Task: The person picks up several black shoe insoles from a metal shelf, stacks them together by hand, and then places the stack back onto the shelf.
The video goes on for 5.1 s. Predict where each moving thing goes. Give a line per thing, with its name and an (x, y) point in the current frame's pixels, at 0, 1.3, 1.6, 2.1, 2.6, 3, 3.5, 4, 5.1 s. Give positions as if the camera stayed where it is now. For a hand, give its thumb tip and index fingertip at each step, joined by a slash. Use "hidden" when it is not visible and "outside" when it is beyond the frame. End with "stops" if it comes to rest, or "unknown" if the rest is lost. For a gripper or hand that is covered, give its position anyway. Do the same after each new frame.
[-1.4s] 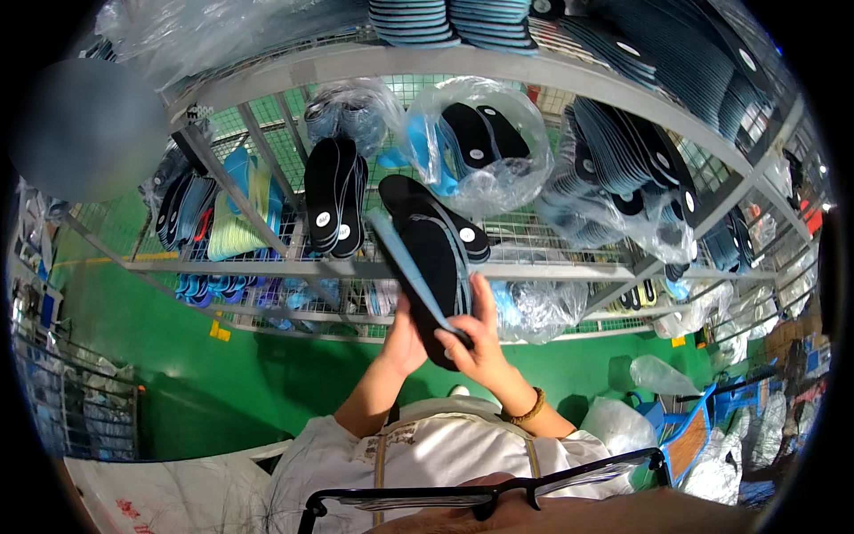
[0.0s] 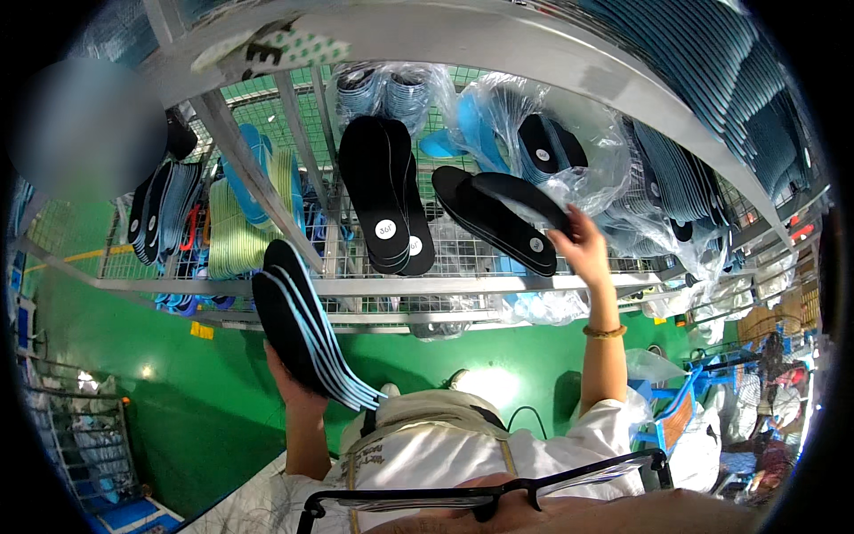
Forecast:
stack of black insoles: (307, 331) (380, 315) (377, 316) (346, 332) (381, 353) (537, 403) (588, 436) (570, 407) (362, 397)
small bunch of black insoles: (523, 203) (564, 193) (571, 211) (535, 218) (504, 212) (515, 214) stops
left hand: (263, 345)/(284, 321) (338, 317)/(362, 292) (331, 319)/(358, 292) (299, 331)/(343, 308) (325, 343)/(381, 322) (465, 367)/(517, 360) (537, 394)/(570, 399) (539, 393)/(564, 381) (303, 398)/(366, 373)
right hand: (556, 235)/(568, 209) (556, 251)/(577, 257) (567, 284)/(589, 296) (546, 256)/(562, 246) (525, 269)/(542, 252) (515, 468)/(562, 471) (560, 491)/(604, 497) (543, 455)/(606, 426) (509, 386)/(506, 370)

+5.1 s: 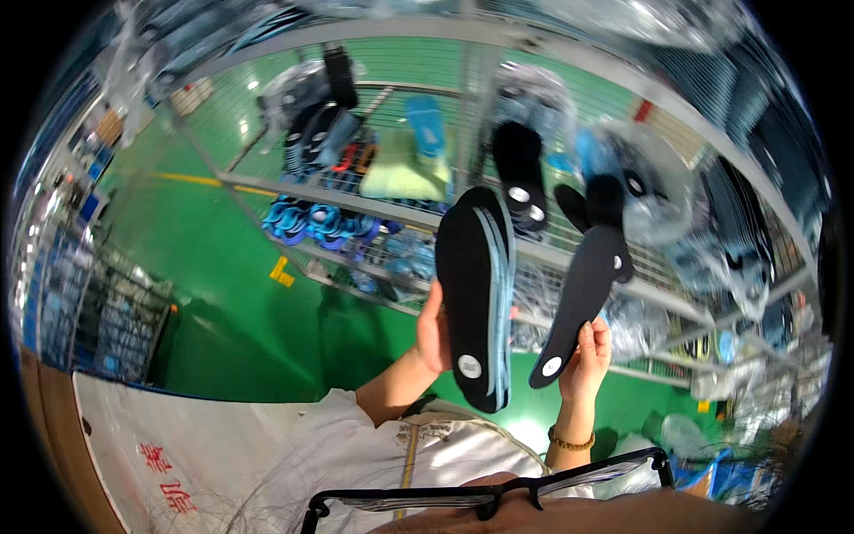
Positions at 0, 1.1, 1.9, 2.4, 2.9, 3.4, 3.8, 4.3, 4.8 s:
stack of black insoles: (475, 296) (329, 191) (606, 371) (609, 341) (570, 296) (357, 217) (241, 239) (292, 202) (503, 246)
black insole: (579, 304) (330, 189) (615, 400) (612, 373) (582, 339) (527, 259) (356, 168) (320, 127) (320, 127)
left hand: (426, 282)/(484, 279) (331, 255)/(337, 198) (544, 407)/(596, 362) (588, 346)/(606, 358) (543, 312)/(577, 318) (338, 224)/(379, 221) (228, 248)/(255, 229) (286, 234)/(313, 216) (472, 319)/(507, 267)
right hand: (586, 329)/(586, 316) (305, 235)/(351, 153) (558, 408)/(655, 394) (632, 364)/(663, 363) (591, 361)/(600, 348) (546, 282)/(549, 268) (374, 149)/(388, 144) (343, 149)/(359, 129) (475, 305)/(554, 241)

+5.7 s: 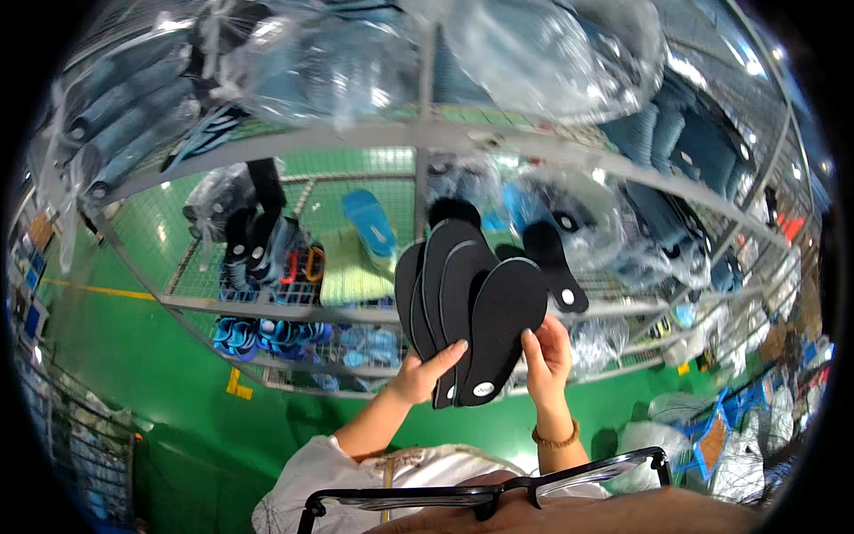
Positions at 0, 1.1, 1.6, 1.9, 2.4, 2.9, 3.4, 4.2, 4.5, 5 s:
stack of black insoles: (454, 304) (330, 309) (556, 360) (597, 368) (593, 367) (569, 359) (469, 349) (399, 333) (515, 337) (623, 359)
black insole: hidden hidden hidden hidden hidden (579, 371) (495, 366) (527, 258) (615, 307) (623, 366)
left hand: (458, 349)/(468, 330) (342, 359)/(351, 342) (545, 410)/(555, 385) (582, 419)/(595, 390) (573, 418)/(582, 388) (563, 403)/(570, 382) (462, 352)/(482, 352) (417, 337)/(433, 331) (533, 345)/(543, 344) (627, 375)/(629, 369)
right hand: (533, 340)/(546, 316) outside (555, 397)/(607, 334) unknown

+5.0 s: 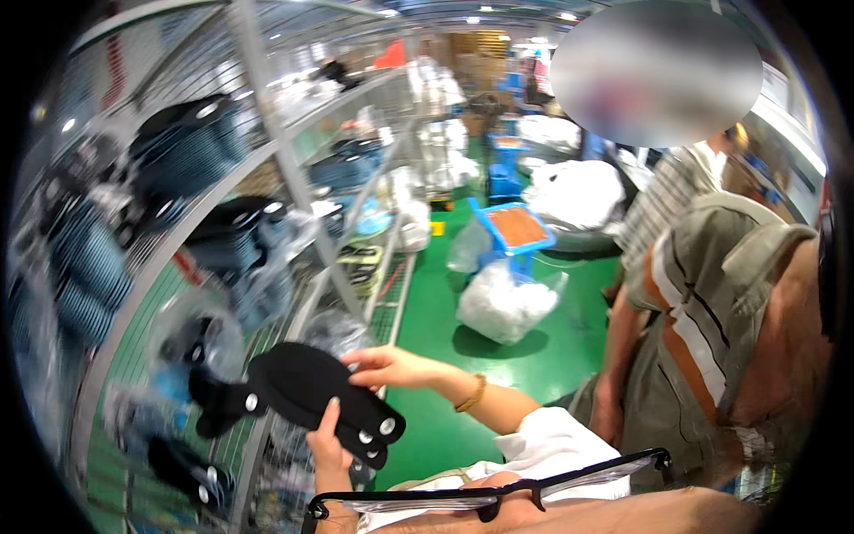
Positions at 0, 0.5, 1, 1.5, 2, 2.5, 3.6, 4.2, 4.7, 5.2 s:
stack of black insoles: (318, 398) (296, 354) (278, 333) (274, 310) (262, 281) (261, 298) (328, 299) (231, 423) (238, 376) (238, 376)
black insole: (334, 390) (322, 328) (332, 154) (186, 108) (199, 113) (199, 113) hidden hidden hidden hidden
black insole: hidden hidden hidden hidden hidden (270, 296) (387, 242) (441, 202) (373, 298) (260, 484)
left hand: (335, 403)/(337, 389) (307, 355)/(322, 349) (307, 339)/(313, 329) (266, 336)/(289, 301) (285, 293)/(274, 282) (285, 314)/(269, 308) (311, 295)/(321, 302) (205, 409)/(195, 430) (337, 352)/(319, 353) (286, 496)/(259, 506)
right hand: (357, 380)/(341, 363) (371, 342)/(365, 333) (381, 191)/(373, 177) (208, 83)/(207, 81) (288, 242)/(264, 221) (306, 325)/(269, 271) (418, 262)/(404, 237) (449, 223)/(449, 195) (375, 291)/(368, 279) (327, 420)/(306, 408)

